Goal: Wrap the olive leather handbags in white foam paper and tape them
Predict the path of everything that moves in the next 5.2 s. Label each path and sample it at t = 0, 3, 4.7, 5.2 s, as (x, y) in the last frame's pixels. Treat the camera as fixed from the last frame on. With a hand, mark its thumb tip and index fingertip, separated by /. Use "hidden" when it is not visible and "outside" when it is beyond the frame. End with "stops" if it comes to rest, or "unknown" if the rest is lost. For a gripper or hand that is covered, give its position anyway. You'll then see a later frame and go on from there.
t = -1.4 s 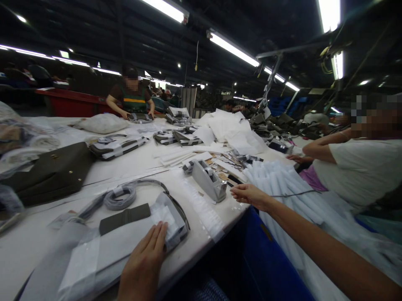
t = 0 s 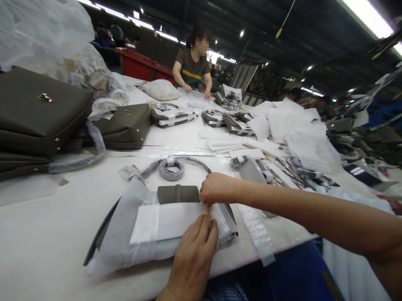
olive handbag wrapped in white foam paper: (163, 224) (172, 211) (168, 164) (186, 98)
left hand: (208, 238)/(215, 223) (222, 233)/(223, 216) (137, 154)/(136, 153) (175, 75)/(163, 67)
right hand: (206, 207)/(209, 202) (225, 184)/(218, 180) (228, 175)/(217, 174) unknown

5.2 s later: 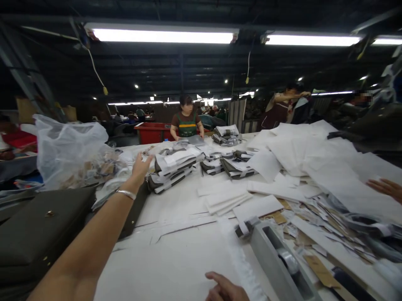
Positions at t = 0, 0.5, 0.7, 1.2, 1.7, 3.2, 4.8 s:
olive leather handbag with gold clasp: (136, 207) (126, 206) (122, 209) (142, 223) outside outside outside
left hand: (153, 158)/(145, 153) (136, 210)/(130, 207) (125, 208)/(119, 210) (89, 262)/(102, 242) outside outside outside

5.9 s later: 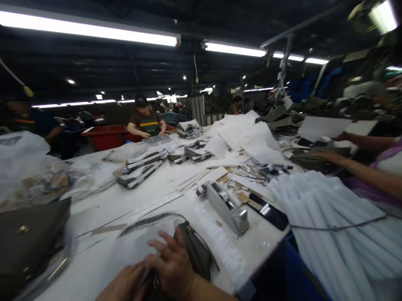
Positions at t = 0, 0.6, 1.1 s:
white foam paper sheet: (143, 245) (138, 256) (152, 228)
left hand: (139, 280)/(153, 258) outside/(156, 296) outside/(155, 296)
right hand: (153, 266)/(145, 258) (167, 249)/(161, 254) (171, 274)/(163, 241)

